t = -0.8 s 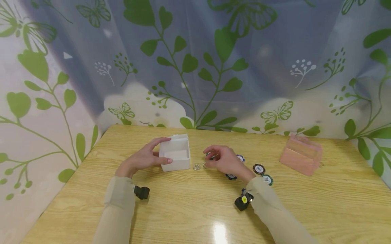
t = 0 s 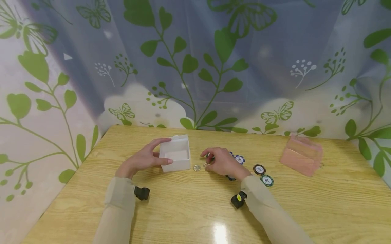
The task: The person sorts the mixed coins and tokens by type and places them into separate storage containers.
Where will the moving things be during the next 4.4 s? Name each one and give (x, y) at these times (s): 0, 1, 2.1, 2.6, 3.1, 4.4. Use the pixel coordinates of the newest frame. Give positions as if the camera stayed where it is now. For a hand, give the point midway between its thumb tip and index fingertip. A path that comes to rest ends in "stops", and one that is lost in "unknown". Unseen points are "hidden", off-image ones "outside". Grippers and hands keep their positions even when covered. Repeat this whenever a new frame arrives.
small silver coin: (205, 166) (207, 165) (207, 163) (207, 159) (204, 154) (191, 148)
right hand: (202, 161) (207, 165) (206, 162) (206, 158) (203, 153) (191, 147)

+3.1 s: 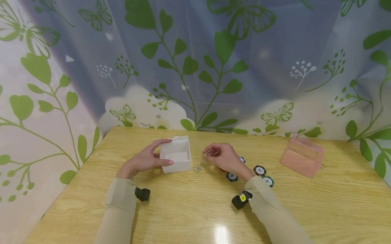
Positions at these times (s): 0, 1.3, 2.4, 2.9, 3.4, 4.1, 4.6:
small silver coin: (205, 155) (191, 148) (177, 160) stops
right hand: (203, 154) (191, 148) (186, 148) (187, 147) (191, 147) (201, 147) (200, 157)

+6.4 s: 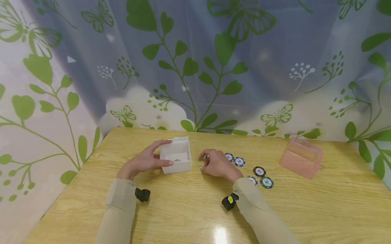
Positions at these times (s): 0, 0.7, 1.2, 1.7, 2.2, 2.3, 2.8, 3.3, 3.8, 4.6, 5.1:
small silver coin: (202, 168) (203, 167) (202, 166) (203, 161) (200, 154) (199, 154) (196, 152) (191, 150) (186, 151) (178, 158) (178, 158)
right hand: (200, 163) (201, 166) (200, 167) (201, 160) (198, 153) (198, 152) (195, 150) (191, 149) (187, 150) (188, 148) (189, 147)

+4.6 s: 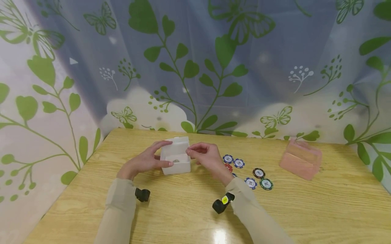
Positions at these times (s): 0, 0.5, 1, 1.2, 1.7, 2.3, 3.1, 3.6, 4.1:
left hand: (173, 151) (174, 149) (175, 149) (175, 149) (175, 149) (173, 149) (172, 144) (178, 148) (190, 150)
right hand: (188, 149) (189, 148) (192, 148) (194, 148) (204, 145) (214, 150) (234, 149) (251, 148) (268, 150)

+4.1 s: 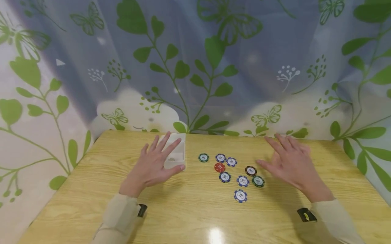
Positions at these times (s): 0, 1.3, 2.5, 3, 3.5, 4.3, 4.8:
pink translucent plastic box: (296, 150) (296, 150) (288, 157) (286, 159) (286, 161) stops
left hand: (183, 151) (208, 155) (230, 169) (236, 180) (241, 188) (238, 193) (237, 193)
right hand: (259, 148) (289, 147) (296, 155) (297, 158) (298, 161) stops

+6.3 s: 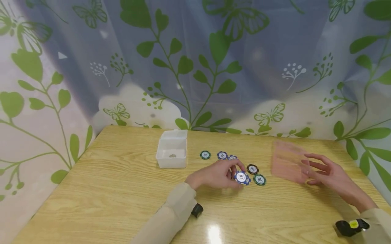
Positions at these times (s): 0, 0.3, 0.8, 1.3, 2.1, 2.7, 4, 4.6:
blue and white poker chip: (241, 178) (241, 172) (245, 167) (253, 166) (269, 162) (278, 160) (290, 176) (290, 176)
left hand: (241, 178) (242, 172) (246, 168) (253, 166) (269, 161) (277, 160) (260, 165) (257, 178)

